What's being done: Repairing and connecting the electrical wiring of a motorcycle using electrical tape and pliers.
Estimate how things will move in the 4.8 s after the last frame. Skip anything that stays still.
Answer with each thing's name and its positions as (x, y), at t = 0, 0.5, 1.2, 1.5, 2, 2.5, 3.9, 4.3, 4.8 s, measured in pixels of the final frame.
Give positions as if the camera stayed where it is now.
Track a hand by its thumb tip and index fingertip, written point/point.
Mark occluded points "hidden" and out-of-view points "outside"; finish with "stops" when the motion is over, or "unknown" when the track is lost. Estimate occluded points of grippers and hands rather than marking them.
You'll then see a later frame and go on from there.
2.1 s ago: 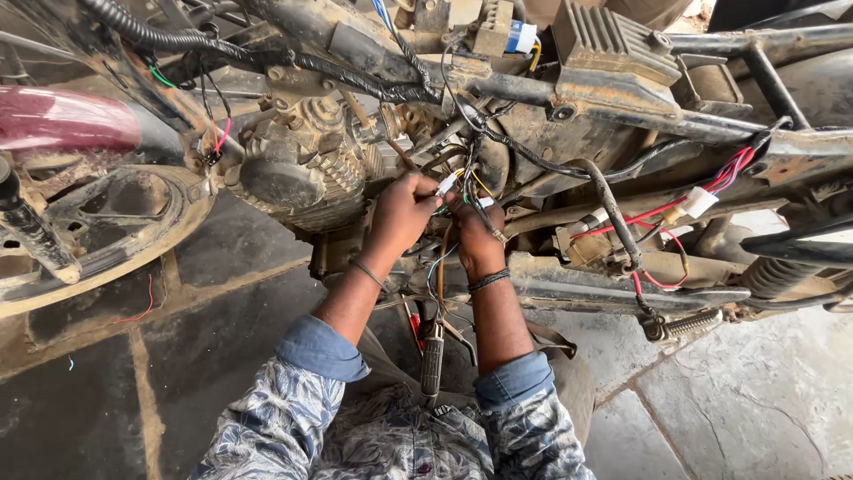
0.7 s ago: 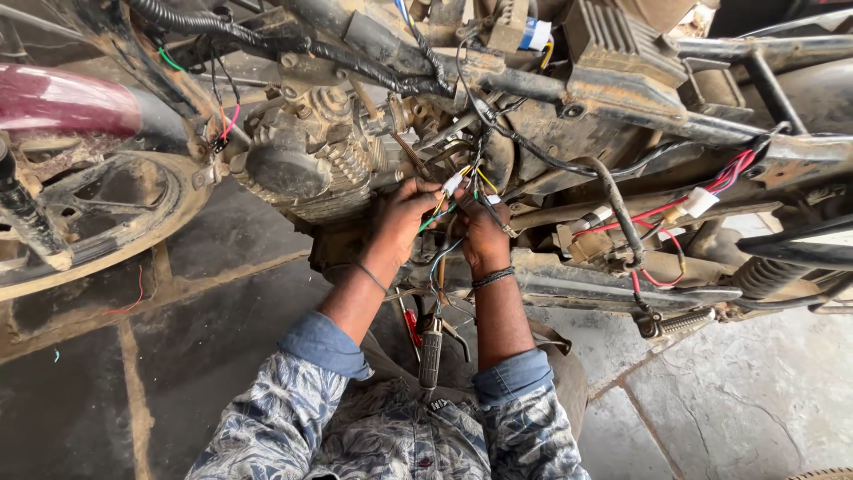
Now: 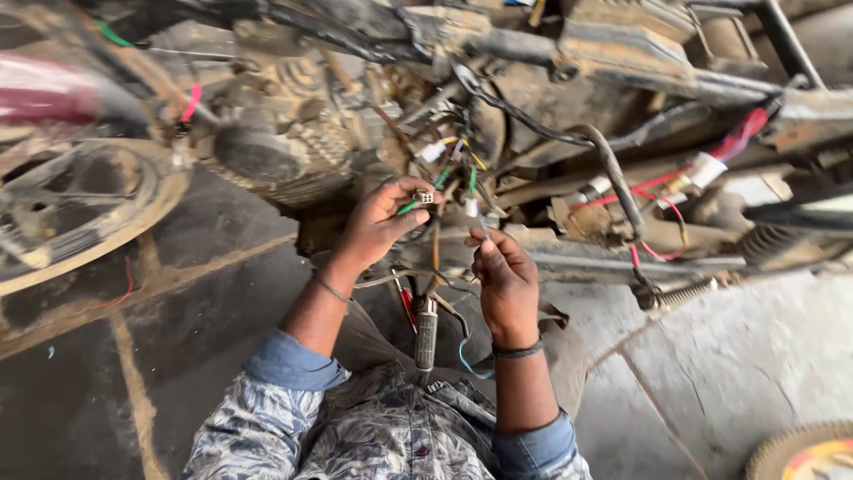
thin blue jumper wire: (464, 343) (464, 287) (467, 300) (469, 308) (469, 295) (472, 305) (675, 371) (471, 300) (469, 305)
green-sleeved cable with small connector: (416, 203) (440, 218) (451, 233) (448, 191) (399, 170) (399, 170) (427, 172) (453, 215) (470, 226)
left hand: (425, 215)/(430, 190) (440, 228)/(453, 207) (454, 258)/(453, 187) (470, 268)/(473, 219) (471, 300)/(466, 278) (463, 305)/(453, 303) (425, 171)/(418, 137) (454, 222)/(458, 203) (467, 234)/(473, 216)
right hand: (486, 247)/(478, 234) (474, 249)/(469, 242) (498, 256)/(501, 250) (490, 270)/(492, 272) (468, 308)/(480, 260) (478, 311)/(483, 300) (677, 444)/(690, 444) (489, 247)/(493, 242) (488, 238)/(493, 237)

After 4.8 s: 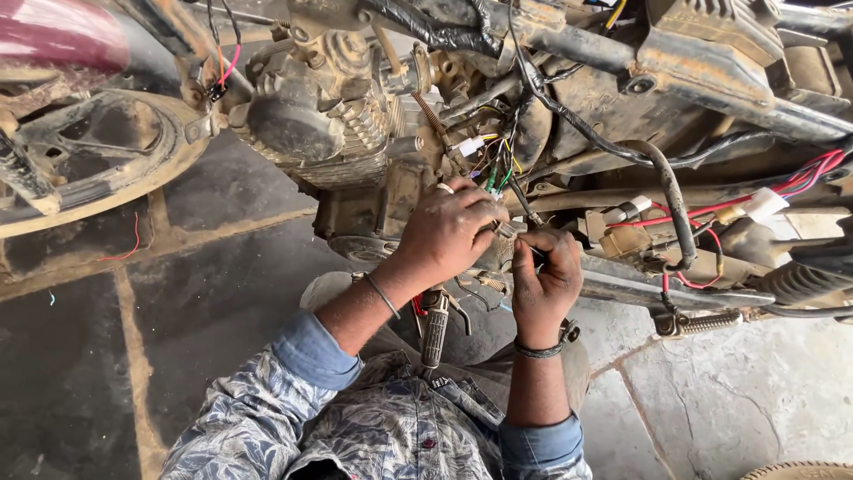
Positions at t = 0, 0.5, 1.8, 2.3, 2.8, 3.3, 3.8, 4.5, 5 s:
thin blue jumper wire: (488, 307) (489, 307) (489, 303) (487, 306) (479, 296) (481, 298) (487, 299) (463, 266) (468, 235)
green-sleeved cable with small connector: (498, 227) (491, 222) (490, 227) (493, 226) (493, 226) (491, 225) (498, 215) (446, 168) (441, 175)
left hand: (492, 234)/(502, 216) (488, 232)/(491, 212) (488, 234)/(493, 214) (489, 232)/(495, 212) (488, 231)/(495, 211) (485, 227)/(497, 214) (502, 221)/(495, 207) (451, 168)/(454, 162) (444, 175)/(455, 165)
right hand: (514, 240)/(519, 240) (511, 244)/(516, 241) (507, 242)/(512, 242) (504, 239)/(512, 237) (500, 237)/(504, 234) (498, 236)/(503, 232) (498, 242)/(512, 219) (577, 335)/(564, 337) (507, 291)/(509, 282)

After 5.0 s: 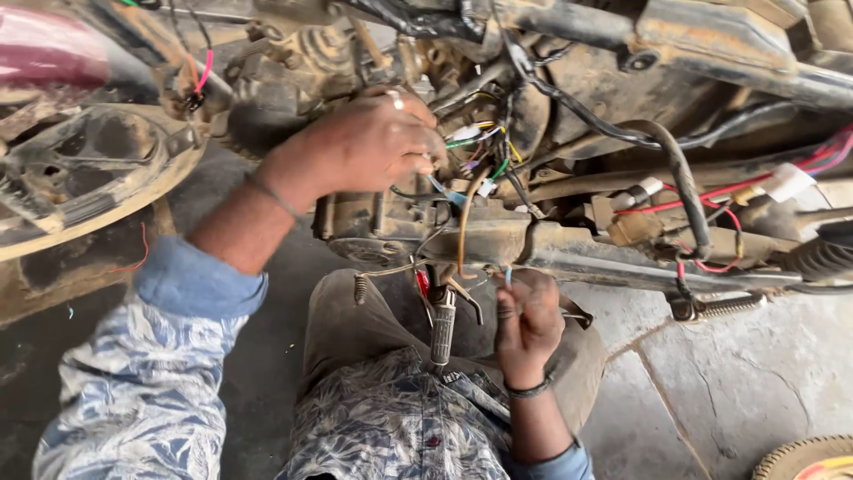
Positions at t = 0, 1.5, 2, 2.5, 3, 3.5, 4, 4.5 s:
thin blue jumper wire: (460, 227) (438, 217) (437, 216) (433, 219) (470, 220) (559, 259) (563, 252) (447, 244)
green-sleeved cable with small connector: (426, 167) (416, 139) (416, 138) (410, 137) (415, 138) (419, 146) (415, 142) (411, 149)
left hand: (430, 166)/(441, 155) (432, 130)/(436, 113) (434, 128)/(436, 111) (429, 124)/(434, 108) (429, 127)/(434, 115) (429, 134)/(435, 134) (431, 129)/(437, 127) (409, 153)/(435, 140)
right hand: (505, 283)/(506, 273) (392, 259)/(390, 250) (394, 254)/(394, 248) (394, 258)/(396, 257) (544, 328)/(537, 312) (678, 383)/(687, 363) (698, 404)/(711, 373) (512, 281)/(529, 304)

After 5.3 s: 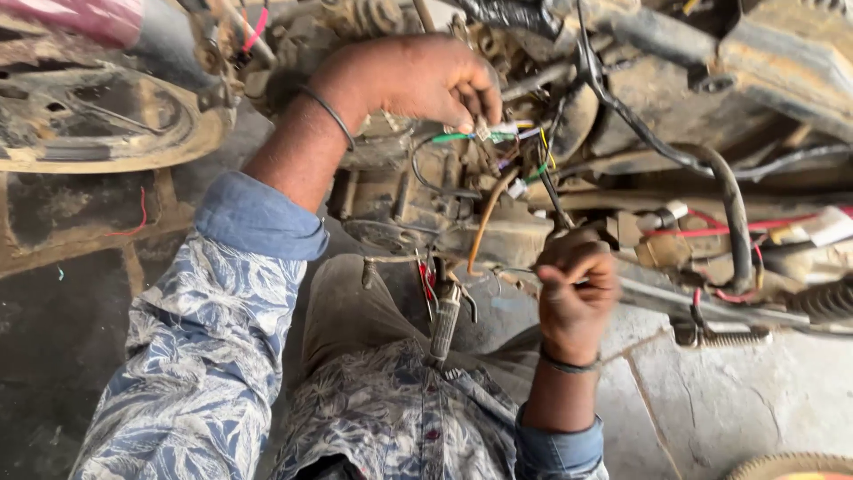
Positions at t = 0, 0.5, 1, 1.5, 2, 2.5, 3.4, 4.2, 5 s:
thin blue jumper wire: (513, 291) (501, 299) (474, 248) (459, 248) (443, 251) (441, 250) (441, 249) (437, 244) (438, 236)
green-sleeved cable with small connector: (467, 135) (482, 140) (461, 153) (461, 159) (456, 185) (464, 154) (469, 154) hidden hidden
white connector with yellow wires: (504, 131) (504, 131) (504, 131) (504, 131) (504, 131) (485, 145) stops
left hand: (467, 135)/(491, 125) (483, 148)/(497, 125) (483, 178)/(470, 141) (485, 176)/(469, 159) (476, 186)/(470, 153) (477, 153)/(463, 141) (481, 156)/(466, 148) (482, 155)/(470, 144) (481, 148)/(469, 139)
right hand: (551, 270)/(569, 280) (475, 304)/(463, 296) (496, 196)/(488, 180) (510, 158)/(501, 157) (511, 156)/(496, 157) (506, 132)/(503, 125) (510, 133)/(508, 125) (507, 131)/(501, 126) (503, 136)/(501, 127)

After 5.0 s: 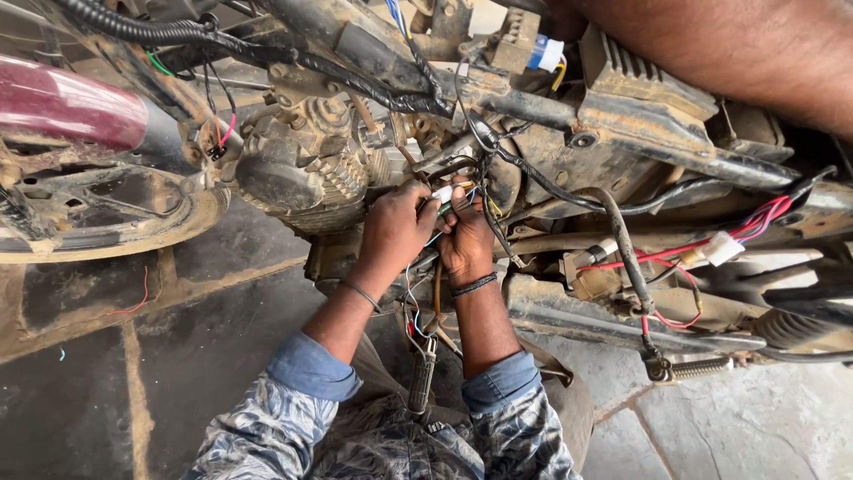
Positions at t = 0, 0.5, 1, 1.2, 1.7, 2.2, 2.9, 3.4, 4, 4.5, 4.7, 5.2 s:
thin blue jumper wire: (409, 283) (411, 292) (407, 285) (406, 283) (409, 277) (397, 290) (412, 289) (416, 306) (420, 334) (429, 321) (428, 318) (423, 314)
green-sleeved cable with small connector: hidden hidden hidden hidden (434, 204) (439, 204) (449, 212) (442, 232) (436, 244) stops
left hand: (437, 201)/(427, 194) (439, 204)/(429, 196) (433, 207)/(420, 174) (439, 204)/(434, 167) (432, 213)/(427, 174) (429, 208)/(429, 203) (440, 226)/(428, 220) (439, 234)/(437, 221) (437, 249)/(441, 240) stops
right hand: (461, 190)/(459, 182) (463, 189)/(458, 181) (461, 189)/(459, 184) (461, 190)/(458, 185) (467, 191)/(460, 189) (470, 196)/(466, 196) (470, 192)/(463, 197) (487, 225)/(476, 219) (452, 268)/(454, 272) (450, 264)/(454, 257) (448, 266)/(449, 260) (449, 264)/(456, 253)

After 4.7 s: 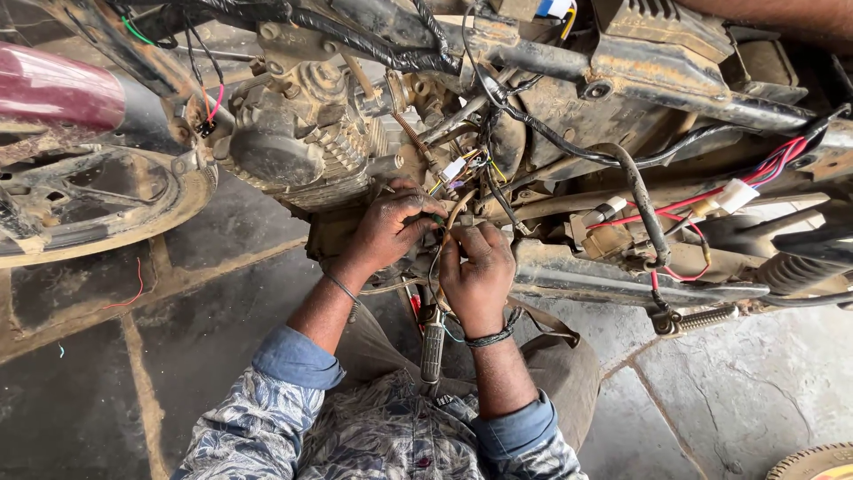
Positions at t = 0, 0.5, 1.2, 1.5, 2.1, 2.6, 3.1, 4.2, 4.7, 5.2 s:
thin blue jumper wire: (433, 293) (428, 290) (432, 297) (429, 295) (430, 295) (442, 284) (445, 306) (464, 238) stops
green-sleeved cable with small connector: (439, 220) (438, 220) (433, 223) (434, 226) (431, 228) (430, 221) (412, 211) (432, 202) (421, 208) (410, 200)
left hand: (437, 226)/(442, 213) (436, 227)/(440, 212) (428, 225)/(438, 216) (429, 227)/(438, 218) (431, 233)/(434, 221) (428, 223)/(436, 214) (422, 217)/(429, 209) (424, 210)/(423, 197) (427, 216)/(435, 201) (428, 208)/(436, 194)
right hand: (450, 239)/(451, 233) (451, 237)/(458, 225) (445, 236)/(446, 227) (448, 233)/(452, 229) (444, 238)/(448, 231) (460, 266)/(487, 235) (452, 370)/(441, 339) (387, 279)/(386, 269) (383, 284)/(378, 267) (380, 287)/(377, 280)

